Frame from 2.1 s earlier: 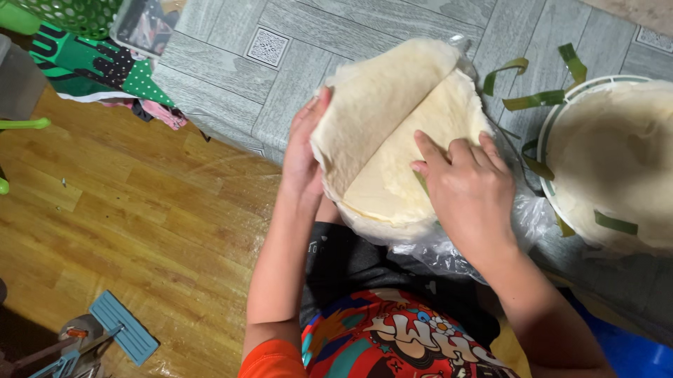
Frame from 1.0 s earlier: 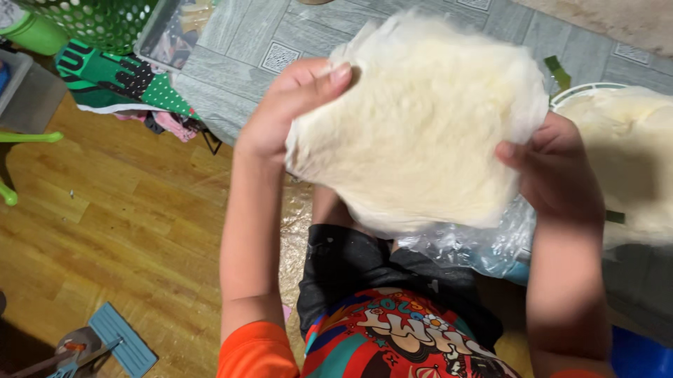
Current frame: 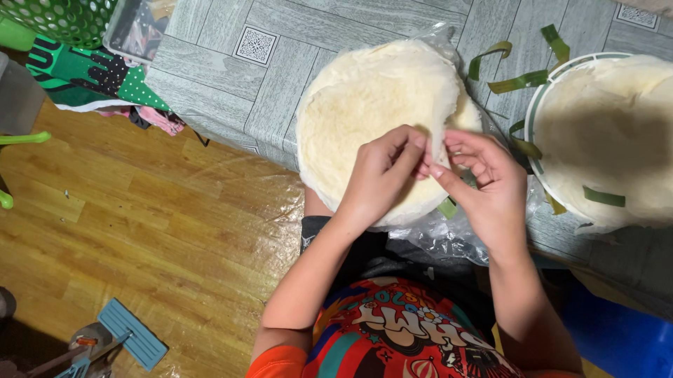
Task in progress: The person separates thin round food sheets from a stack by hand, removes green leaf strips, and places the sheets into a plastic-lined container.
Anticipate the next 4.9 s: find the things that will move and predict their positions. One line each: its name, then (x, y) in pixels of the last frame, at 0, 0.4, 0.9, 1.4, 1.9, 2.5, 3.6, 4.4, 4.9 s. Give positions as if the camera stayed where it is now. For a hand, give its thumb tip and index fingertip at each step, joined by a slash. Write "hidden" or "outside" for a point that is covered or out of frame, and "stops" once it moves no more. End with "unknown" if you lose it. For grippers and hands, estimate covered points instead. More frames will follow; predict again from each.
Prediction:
thin round pastry sheet: (373, 121) (364, 123) (359, 122) (358, 119) (355, 124) (345, 116) (375, 170) (379, 163) (372, 167)
thin round pastry sheet: hidden hidden hidden hidden (444, 152) (412, 161) (435, 172) (439, 155) (428, 154)
left hand: (430, 142)/(432, 147) (410, 138)/(417, 145) (424, 166)/(421, 159) (423, 159)/(424, 168) (408, 159)/(411, 157) (418, 158)/(391, 157) (398, 151)/(384, 124) (393, 124)/(385, 124) (365, 123)/(375, 121)
right hand: (435, 170)/(443, 138) (424, 177)/(431, 145) (435, 155)/(438, 143) (433, 164)/(438, 149) (462, 134)/(469, 139) (422, 148)/(410, 125) (422, 136)/(433, 125) (451, 137)/(451, 122) (445, 103)/(445, 98)

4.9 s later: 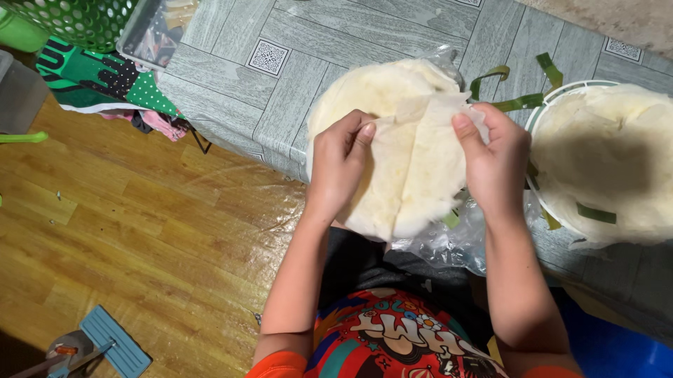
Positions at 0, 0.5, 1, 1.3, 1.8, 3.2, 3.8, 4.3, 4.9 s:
thin round pastry sheet: (379, 173) (374, 179) (327, 147) (289, 167) (284, 153) (395, 135) (396, 136) (395, 134) (403, 142)
thin round pastry sheet: (433, 163) (426, 163) (420, 138) (406, 142) (400, 140) hidden hidden hidden hidden
left hand: (375, 131)/(383, 129) (403, 107)/(399, 105) (283, 99)/(294, 116) (218, 120)/(229, 127) (281, 76)/(295, 62) (466, 206)/(459, 173) (431, 174)/(425, 173) (457, 169)/(442, 154) (418, 151)/(416, 143)
right hand: (451, 115)/(451, 111) (452, 100)/(453, 121) (475, 89)/(473, 114) (468, 93)/(467, 107) (468, 93)/(475, 69) (471, 198)/(470, 190) (477, 175)/(476, 157) (463, 174)/(465, 159) (473, 154)/(476, 140)

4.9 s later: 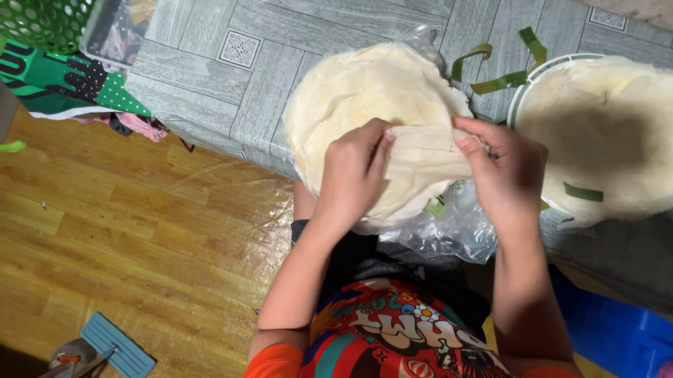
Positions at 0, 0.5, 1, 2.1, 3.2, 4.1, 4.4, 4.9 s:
thin round pastry sheet: (384, 131) (400, 142) (399, 149) (412, 147) (483, 125) (369, 145) (492, 83) (641, 116)
left hand: (398, 140)/(397, 131) (400, 132)/(400, 116) (383, 117)/(380, 125) (303, 115)/(303, 129) (257, 122)/(278, 118) (371, 98)/(379, 75) (495, 66)/(507, 47) (603, 62)/(606, 47)
right hand: (456, 139)/(459, 125) (451, 138)/(454, 137) (415, 126)/(430, 126) (487, 93)/(484, 107) (484, 50)/(470, 63) (396, 106)/(366, 56) (559, 94)/(537, 62) outside

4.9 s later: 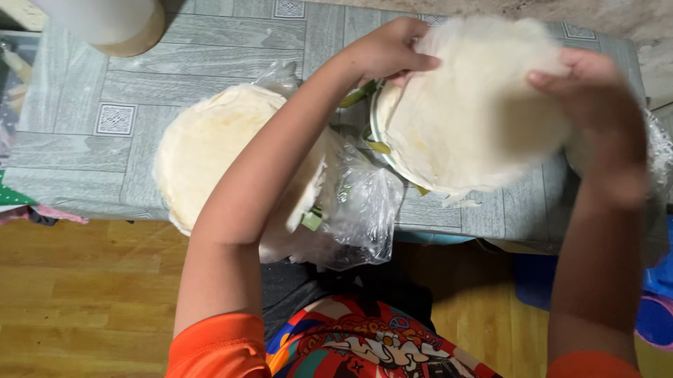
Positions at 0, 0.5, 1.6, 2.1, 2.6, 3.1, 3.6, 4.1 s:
thin round pastry sheet: (486, 100) (457, 120) stops
thin translucent pastry sheet: hidden (230, 151) (239, 159) (228, 160) (230, 159) (232, 164) (232, 164) (244, 164)
left hand: (435, 64)/(436, 50) (317, 127)/(312, 122) (327, 169)/(314, 169) (298, 165)/(296, 175) (314, 177)/(301, 171) (281, 158)/(285, 167) (304, 162)/(277, 141) (307, 165)/(304, 155)
right hand: (533, 81)/(531, 70) (428, 130)/(428, 119) (334, 164)/(336, 160) (312, 161)/(313, 143) (320, 149)/(324, 165) (331, 153)/(333, 153) (348, 166)/(335, 157) (324, 164)/(331, 131)

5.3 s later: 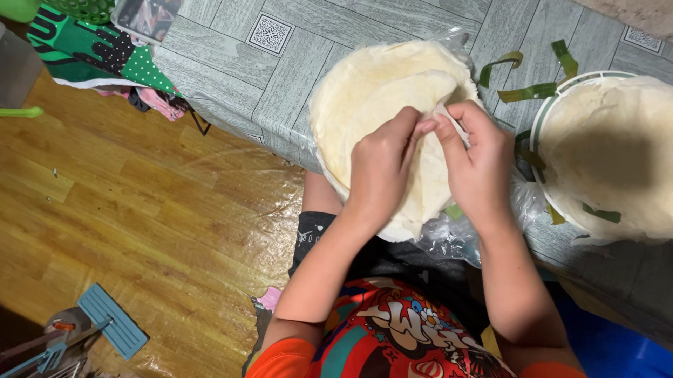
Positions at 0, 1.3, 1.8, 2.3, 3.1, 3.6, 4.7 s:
thin translucent pastry sheet: (405, 147) (232, 168) (487, 182) outside (604, 157) stops
thin round pastry sheet with torn edge: hidden (428, 133) (437, 129) (437, 129) (437, 129) (438, 151) (400, 131)
left hand: (431, 122)/(417, 127) (173, 126)/(191, 137) (642, 130)/(604, 128) outside (386, 122)/(375, 98) (383, 129)/(372, 124) (449, 194)/(444, 175)
right hand: (433, 118)/(434, 121) (497, 96)/(496, 101) (604, 183)/(601, 125) outside (516, 179)/(513, 153) (497, 143)/(503, 146) (467, 187)/(462, 187)

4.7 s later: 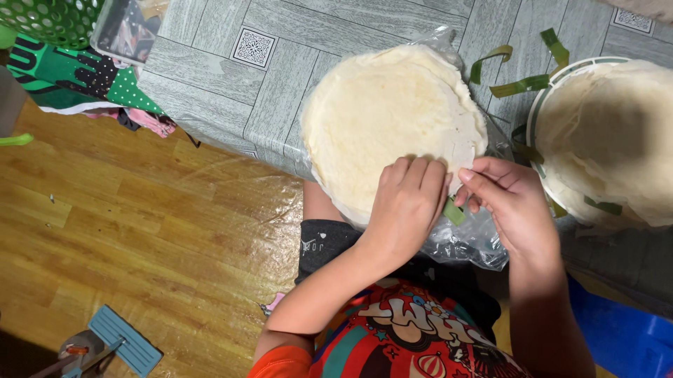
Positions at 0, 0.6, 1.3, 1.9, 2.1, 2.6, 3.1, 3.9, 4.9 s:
thin round pastry sheet with torn edge: (394, 126) (399, 128) (397, 128) (384, 144) (382, 140) (368, 141) (364, 143) (373, 156) (388, 168)
left hand: (449, 184)/(442, 166) (433, 161)/(426, 153) (428, 161)/(424, 155) (309, 155)/(298, 162) (324, 189)/(323, 204) (389, 220)/(394, 224) (384, 219)/(392, 217) (369, 202)/(369, 194) (360, 185)/(347, 198)
right hand: (466, 176)/(461, 176) (474, 178)/(468, 174) (477, 174)/(470, 172) (423, 213)/(427, 186) (389, 229)/(381, 207) (396, 230)/(386, 206) (396, 209)/(392, 202) (404, 188)/(405, 178) (450, 147)/(451, 144)

